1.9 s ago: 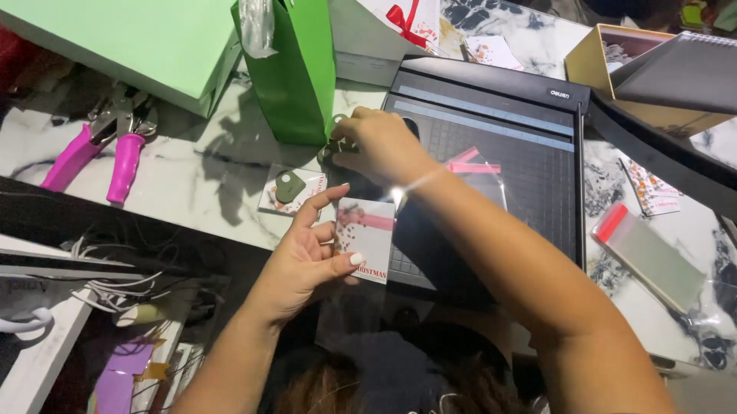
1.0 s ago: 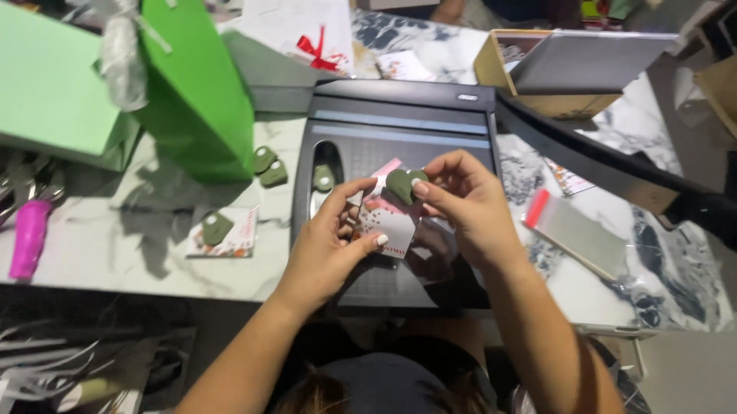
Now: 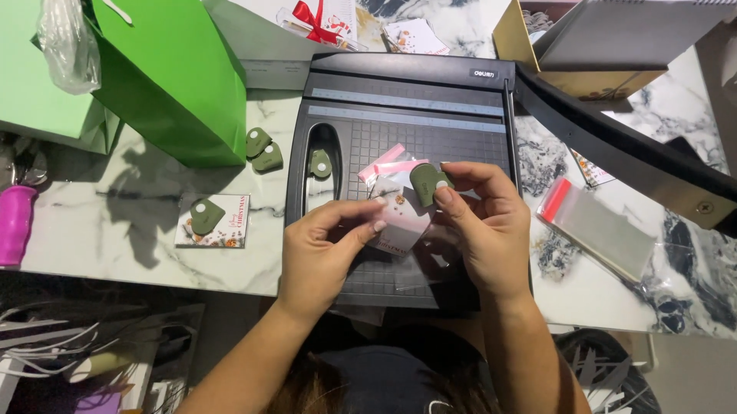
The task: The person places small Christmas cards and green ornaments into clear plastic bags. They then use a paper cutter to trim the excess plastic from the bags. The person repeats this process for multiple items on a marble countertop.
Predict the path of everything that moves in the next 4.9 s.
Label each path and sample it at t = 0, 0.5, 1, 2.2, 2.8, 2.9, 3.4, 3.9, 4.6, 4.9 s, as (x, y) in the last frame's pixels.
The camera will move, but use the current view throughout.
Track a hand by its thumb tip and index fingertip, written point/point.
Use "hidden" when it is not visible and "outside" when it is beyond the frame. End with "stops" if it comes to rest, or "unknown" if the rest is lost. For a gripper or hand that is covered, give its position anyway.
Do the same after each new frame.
Christmas card in clear bag: (398, 224) (383, 252) (376, 258) (412, 189) (394, 197) (394, 196) (389, 222) (385, 224) (375, 225) (369, 225)
green heart-shaped ornament: (427, 183) (392, 215) (391, 237) (406, 192) (389, 201) (388, 200) (382, 223) (386, 226) (386, 231) (387, 233)
pink adhesive backing strip: hidden hidden hidden (484, 143) (456, 156) (460, 151) (455, 200) (471, 240) (470, 241) (471, 248)
left hand: (384, 224)/(379, 201) (386, 225)/(371, 223) (402, 214)/(389, 210) (379, 215)/(360, 171) (378, 217)/(346, 169) (373, 215)/(347, 172) (371, 242)/(361, 192) (372, 232)/(360, 188) (373, 239)/(364, 186) (372, 238)/(366, 183)
right hand: (445, 187)/(452, 167) (407, 223)/(413, 205) (402, 237)/(402, 220) (422, 209)/(449, 165) (416, 218)/(432, 168) (447, 223)/(446, 184) (417, 232)/(429, 185) (399, 241)/(406, 203) (405, 244)/(415, 232) (407, 248)/(417, 230)

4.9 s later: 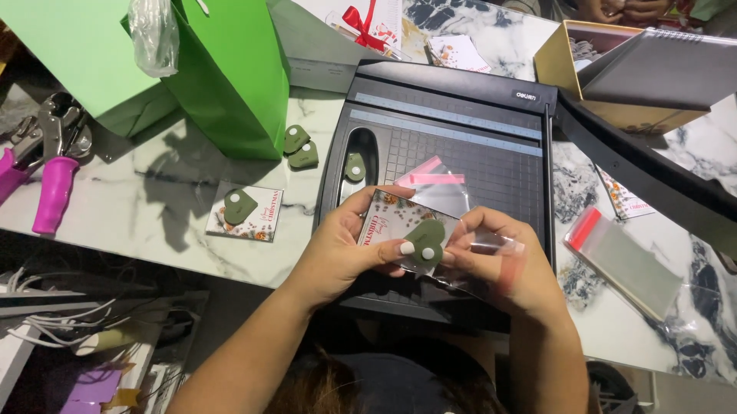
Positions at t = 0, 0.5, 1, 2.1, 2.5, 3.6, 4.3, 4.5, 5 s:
Christmas card in clear bag: (407, 233) (408, 229) (408, 226) (414, 237) (429, 307) (434, 285) (430, 321) (438, 317) (420, 315)
green heart-shaped ornament: (424, 244) (425, 238) (424, 235) (412, 241) (419, 296) hidden hidden hidden hidden
pink adhesive backing strip: (510, 268) (517, 274) (517, 272) (522, 285) (487, 361) (498, 244) hidden hidden hidden
left hand: (414, 247)/(409, 192) (411, 244)/(397, 171) (410, 242)/(394, 169) (417, 256)/(410, 177) (414, 293)/(441, 247) (421, 300)/(455, 247) (407, 244)/(438, 225) (411, 245)/(446, 230) (414, 254)/(443, 241)
right hand: (440, 261)/(451, 243) (439, 252)/(449, 240) (442, 250)/(442, 229) (432, 248)/(443, 231) (459, 293)/(453, 273) (516, 226)/(505, 225) (464, 297)/(454, 296) (473, 291)/(459, 290) (470, 306)/(468, 298)

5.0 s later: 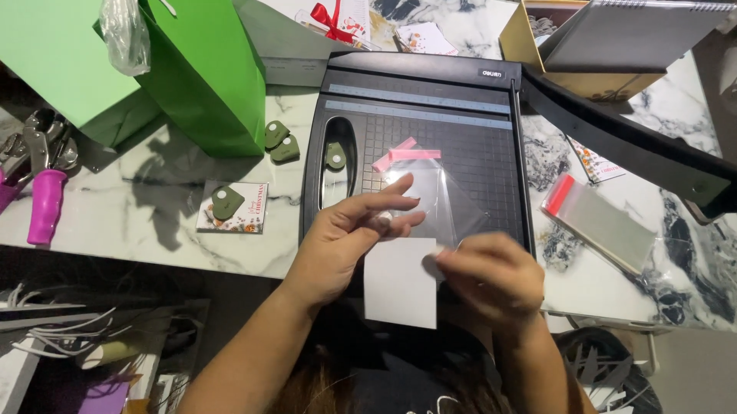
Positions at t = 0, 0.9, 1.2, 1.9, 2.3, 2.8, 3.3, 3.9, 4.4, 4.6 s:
Christmas card in clear bag: (401, 281) (419, 255) (416, 253) (411, 267) (407, 269) (365, 223) (224, 210) (214, 214) stops
left hand: (388, 222)/(413, 206) (398, 240)/(415, 202) (398, 252)/(402, 199) (390, 261)/(398, 195) (375, 237)/(403, 229) (346, 250)/(328, 173) (217, 228)/(238, 207) (362, 147)/(348, 135) (326, 157)/(324, 144) (334, 160)/(327, 142)
right hand: (445, 266)/(442, 258) (449, 233)/(444, 216) (441, 235)/(440, 211) (442, 280)/(423, 273) (435, 283)/(416, 281) (441, 319)/(424, 301) (625, 338)/(640, 386) (601, 401)/(592, 406) (646, 336)/(647, 331) (617, 290)/(613, 282)

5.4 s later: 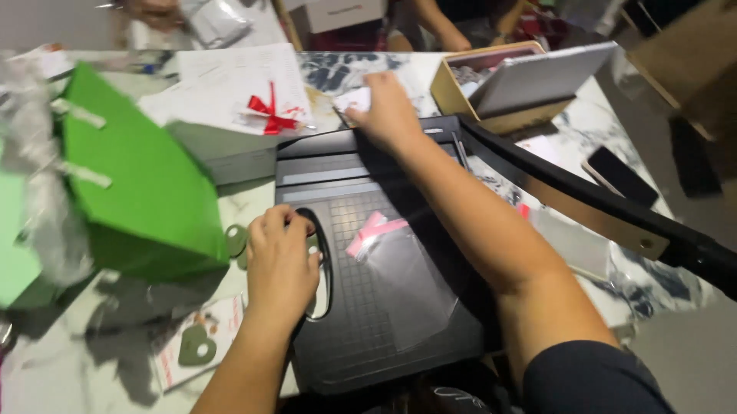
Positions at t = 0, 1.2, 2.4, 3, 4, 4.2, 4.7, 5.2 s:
stack of Christmas cards: (539, 149) (546, 169) (620, 274) hidden (582, 336) (493, 323) (407, 346) (407, 353)
left hand: (316, 258)/(309, 234) (315, 248)/(314, 236) outside/(623, 407) (567, 347)/(580, 290) (547, 349)/(564, 299) (463, 331)/(452, 296) (396, 348)/(395, 312) (382, 341)/(369, 329)
right hand: (346, 112)/(364, 81) (558, 193)/(562, 186) (631, 244)/(631, 206) (621, 359)/(659, 285) (604, 358)/(592, 319) (513, 335)/(528, 293) (423, 346)/(413, 309) (422, 346)/(416, 299)

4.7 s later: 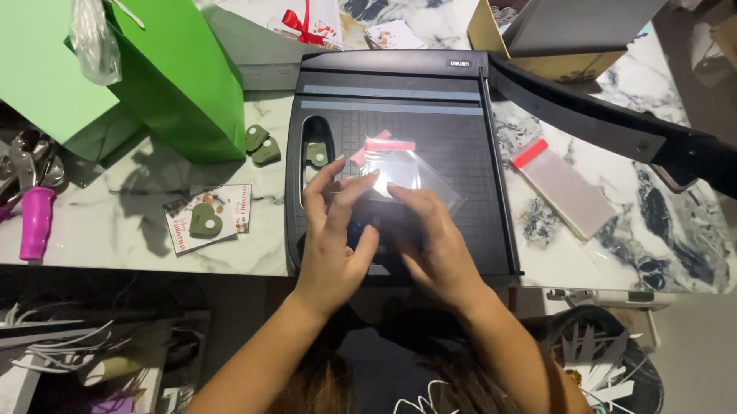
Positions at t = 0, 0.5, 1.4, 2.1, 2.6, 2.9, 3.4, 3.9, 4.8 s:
stack of Christmas cards: (380, 219) (376, 222) (392, 208) hidden hidden hidden hidden (472, 92) (495, 212)
small pile of Christmas cards: (395, 37) (395, 37) (395, 37) (395, 37) (395, 37) (409, 34) (408, 28) (467, 98) (489, 214)
left hand: (371, 223)/(372, 177) (355, 200)/(347, 194) (390, 226)/(397, 198) outside outside/(334, 2) (419, 56)/(380, 6) (417, 55)/(384, 32) (445, 117)/(447, 91) (453, 223)/(489, 167)
right hand: (401, 236)/(392, 188) (400, 238)/(398, 182) (406, 242)/(401, 186) (440, 215)/(448, 178) (433, 217)/(434, 192) (434, 214)/(433, 195) (435, 205)/(426, 201) (482, 195)/(548, 146) (495, 240)/(497, 187)

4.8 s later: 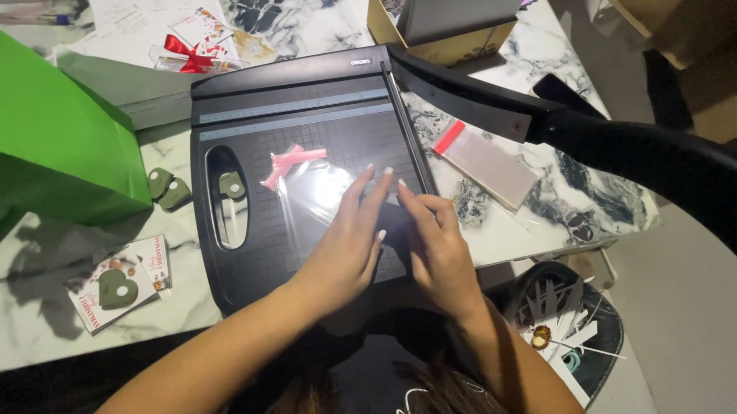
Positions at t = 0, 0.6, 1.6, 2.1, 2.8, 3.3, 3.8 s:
stack of Christmas cards: (394, 224) (465, 209) (461, 216) stops
small pile of Christmas cards: (394, 224) (467, 209) (461, 216) stops
single Christmas card: hidden (472, 207) (482, 205) (511, 206) (358, 250) (350, 226) (337, 180)
clear bag with pink strip: (313, 207) (313, 207) (307, 230) (312, 245) (304, 243) (291, 239) (299, 266)
left hand: (373, 234)/(390, 174) (310, 215)/(264, 180) (286, 201)/(291, 187) (317, 232)/(280, 181) (303, 213)/(308, 214) (291, 212)/(266, 205) (309, 237)/(283, 211)
right hand: (423, 239)/(408, 189) (482, 220)/(496, 199) (473, 218)/(500, 193) (513, 207)/(531, 201) (357, 227)/(361, 205) (354, 205)/(365, 184) (407, 192)/(372, 157)

